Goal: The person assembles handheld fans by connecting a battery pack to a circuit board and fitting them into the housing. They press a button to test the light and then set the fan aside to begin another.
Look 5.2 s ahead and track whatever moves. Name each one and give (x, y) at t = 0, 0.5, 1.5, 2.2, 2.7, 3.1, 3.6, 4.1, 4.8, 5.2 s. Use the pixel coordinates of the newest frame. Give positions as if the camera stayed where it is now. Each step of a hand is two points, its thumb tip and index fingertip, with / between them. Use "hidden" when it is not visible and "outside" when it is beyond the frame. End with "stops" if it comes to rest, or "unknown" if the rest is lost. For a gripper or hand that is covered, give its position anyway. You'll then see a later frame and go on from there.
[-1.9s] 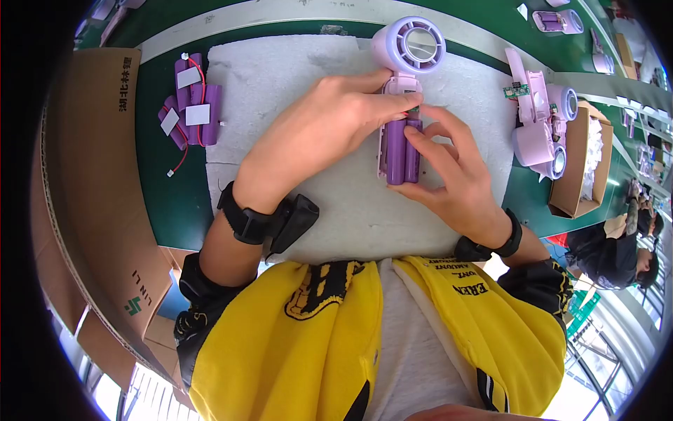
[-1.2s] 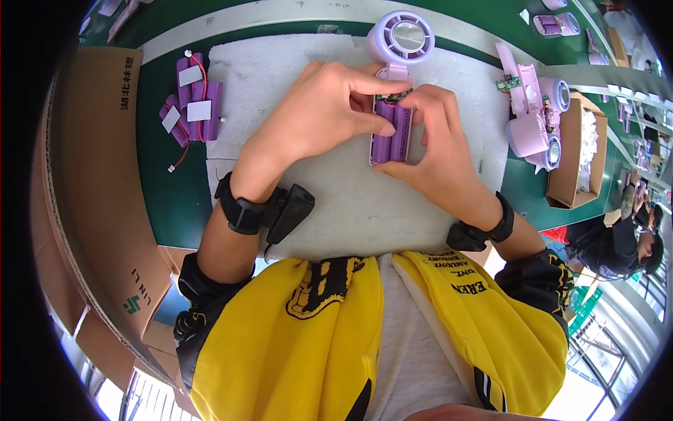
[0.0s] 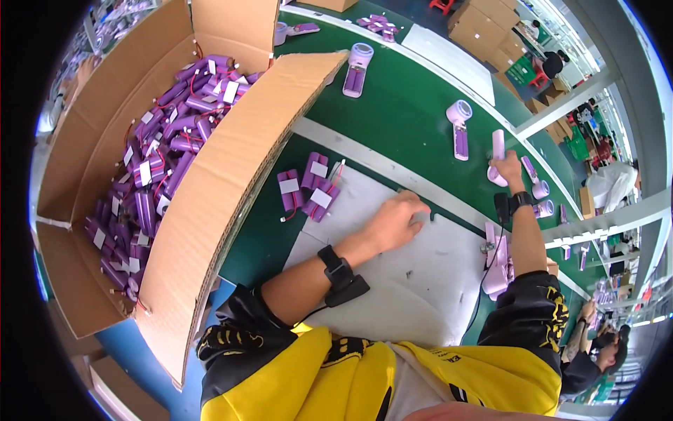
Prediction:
lilac handheld fan: (498, 160) (433, 236) (437, 241) (434, 252) stops
purple battery pack: (322, 199) (322, 199) (481, 238) (449, 277) (435, 276) (436, 275) (434, 276) (432, 280) (435, 278) (437, 277)
small green circuit board: hidden hidden (421, 235) (406, 260) (406, 254) (405, 257) (408, 261) (404, 268) (408, 265) (408, 260)
white adhesive backing paper: (321, 198) (321, 198) (481, 241) hidden hidden hidden hidden hidden hidden hidden
left hand: (417, 223)/(426, 209) (432, 222)/(428, 211) (426, 254)/(427, 242) (406, 277)/(410, 260) (405, 275)/(412, 256) (403, 273)/(412, 255) (403, 271)/(414, 259) (399, 256)/(412, 260) (410, 279)/(416, 270) (416, 274)/(414, 265)
right hand: (492, 160)/(507, 152) (433, 258)/(432, 249) (513, 207)/(502, 194) (437, 258)/(434, 253) (417, 271)/(420, 263) (414, 269)/(419, 261) (414, 270)/(418, 263) (412, 273)/(416, 270) (415, 275)/(420, 269) (419, 272)/(424, 264)

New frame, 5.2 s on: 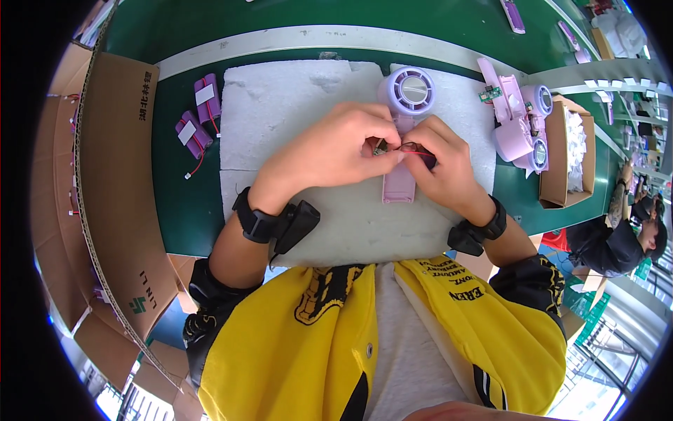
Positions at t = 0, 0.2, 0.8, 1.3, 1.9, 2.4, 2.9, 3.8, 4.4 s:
small green circuit board: (379, 146) (378, 142) (378, 140) (378, 140) (379, 136) (380, 133) (381, 132) stops
left hand: (395, 162)/(390, 151) (390, 159)/(393, 152) (389, 162)/(389, 151) (384, 159)/(388, 150) (374, 155)/(392, 136) (377, 153)/(390, 129) (378, 154)/(383, 126) (378, 149)/(388, 123) (377, 149)/(387, 123)
right hand: (404, 155)/(406, 143) (407, 156)/(406, 144) (403, 160)/(405, 155) (400, 162)/(398, 151) (399, 160)/(392, 147) (403, 155)/(399, 144) stops

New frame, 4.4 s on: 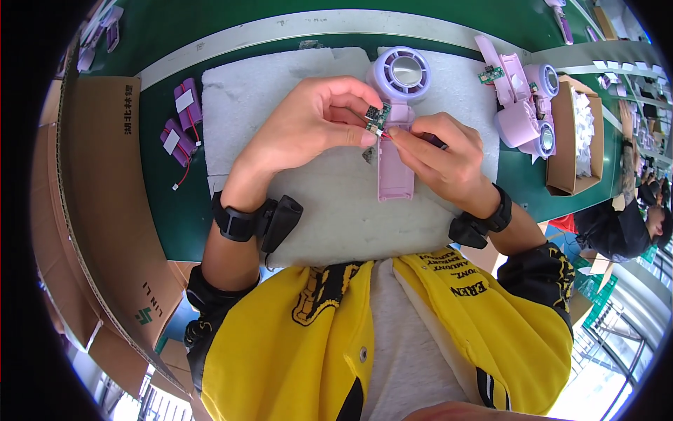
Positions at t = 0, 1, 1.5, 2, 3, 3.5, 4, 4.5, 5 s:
purple battery pack: (431, 140) (422, 159) (425, 148) (427, 146) (431, 148) (433, 148) (435, 148) (437, 154) (435, 154)
small green circuit board: (377, 118) (386, 126) (391, 125) (394, 126) (399, 131) (401, 130) (398, 127) (397, 138) (398, 135)
left hand: (370, 141)/(380, 112) (366, 139)/(398, 111) (374, 138)/(394, 112) (375, 138)/(388, 119) stops
right hand: (403, 144)/(394, 133) (394, 150)/(394, 140) (394, 139)/(404, 107) (394, 139)/(404, 110) (396, 144)/(407, 116) unknown

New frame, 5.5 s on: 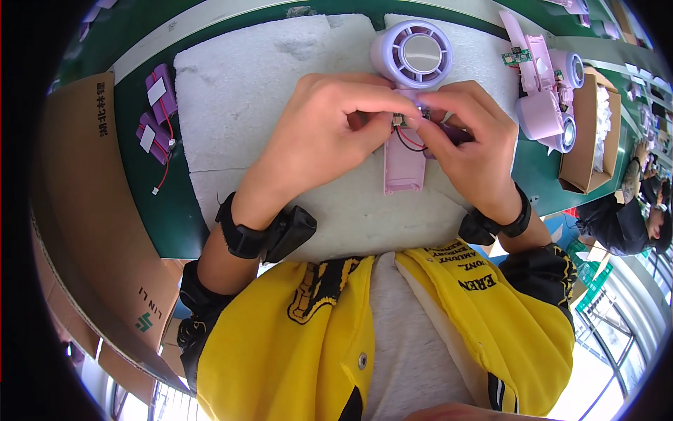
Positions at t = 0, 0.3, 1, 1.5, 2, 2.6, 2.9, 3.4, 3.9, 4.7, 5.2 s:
lilac handheld fan: (408, 100) (405, 100) (393, 84) (378, 86) (379, 78) (359, 75) (355, 73) (361, 75) (366, 77) (375, 72) (368, 72)
purple battery pack: (449, 134) (445, 137) (443, 122) (427, 123) (425, 120) (414, 115) (409, 108) (412, 114) (411, 118) (423, 119) (446, 126)
small green circuit board: (408, 117) (406, 118) (387, 103) (371, 103) (375, 88) (355, 85) (350, 80) (355, 83) (359, 87) (369, 82) (361, 82)
white adhesive backing paper: hidden hidden (448, 126) (434, 127) (434, 122) (418, 115) (414, 107) (418, 115) (419, 115) (431, 119) outside
left hand: (383, 116)/(406, 107) (370, 122)/(406, 110) (368, 116)/(395, 95) (350, 116)/(374, 97) (356, 103)/(377, 85) (340, 99)/(358, 80) (337, 95)/(353, 75) (342, 98)/(358, 78) (347, 99)/(363, 79) (353, 96)/(372, 76) (346, 98)/(364, 79)
right hand: (421, 117)/(422, 103) (416, 133)/(423, 97) (446, 149)/(451, 133) (424, 146)/(431, 138) (423, 136)/(430, 130) (413, 128)/(418, 121) (410, 138)/(410, 127) (417, 130)/(418, 123) (416, 138)/(416, 130) (426, 125)/(431, 123) outside

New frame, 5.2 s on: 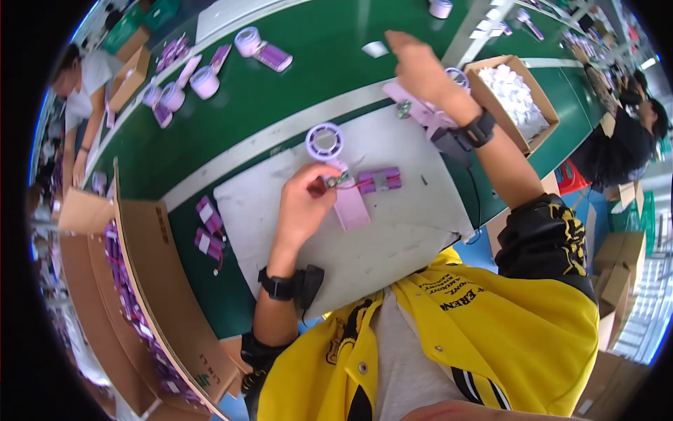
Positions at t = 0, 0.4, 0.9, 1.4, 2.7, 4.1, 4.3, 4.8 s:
lilac handheld fan: (338, 172) (321, 177) (304, 205) (328, 184) (314, 190) (301, 186) (303, 186) (296, 186)
lilac handheld fan: hidden hidden hidden (530, 28) (407, 155) stops
purple battery pack: (380, 181) (380, 181) (380, 181) (380, 181) (366, 197) (330, 219) (330, 218) (322, 215)
small green circuit board: (338, 180) (318, 191) (304, 217) (325, 199) (343, 183) (347, 191) stops
left hand: (333, 194)/(338, 178) (312, 207)/(317, 189) (300, 233)/(300, 213) (322, 212)/(324, 196) (338, 195)/(345, 171) (339, 202)/(343, 180) stops
right hand: (396, 56)/(386, 40) (546, 19)/(542, 17) (456, 40)/(459, 39) (553, 19)/(550, 17) (388, 200)/(355, 170) (381, 239)/(353, 204) (383, 241)/(358, 208) (378, 233)/(358, 206)

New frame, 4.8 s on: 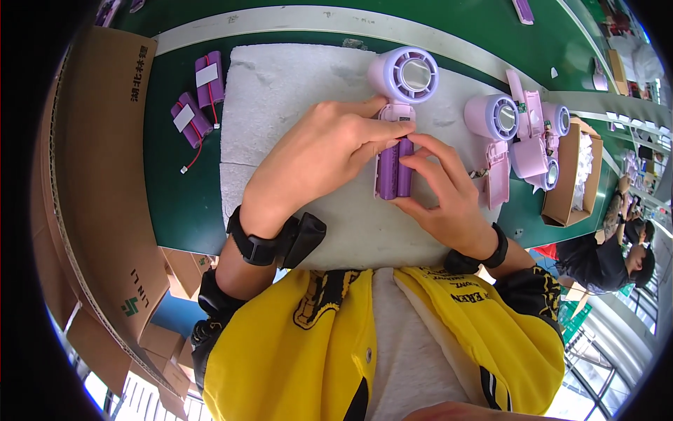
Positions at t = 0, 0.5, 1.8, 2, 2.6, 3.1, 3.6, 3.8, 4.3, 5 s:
lilac handheld fan: (399, 115) (400, 117) outside outside outside outside outside outside hidden hidden
lilac handheld fan: hidden hidden outside outside (429, 113) (432, 115) (422, 100) (410, 148) (397, 154) (399, 162)
purple battery pack: (395, 168) (396, 169) outside outside outside outside outside outside hidden hidden
purple battery pack: (209, 78) (209, 78) (209, 78) (209, 78) (209, 78) (225, 90) (481, 178) (462, 176) (439, 186) (408, 199)
small green circuit board: hidden hidden hidden hidden hidden hidden (397, 109) (381, 146) (361, 174) (366, 172)
left hand: (381, 145)/(409, 123) (384, 159)/(405, 118) (385, 114)/(390, 69) (403, 105)/(400, 60) (423, 126)/(418, 99) (421, 133)/(417, 119) (416, 119)/(398, 109) (401, 159)/(385, 141) (362, 196)/(371, 166) (359, 199)/(381, 185)
right hand: (395, 197)/(401, 161) (389, 188)/(407, 123) outside unknown

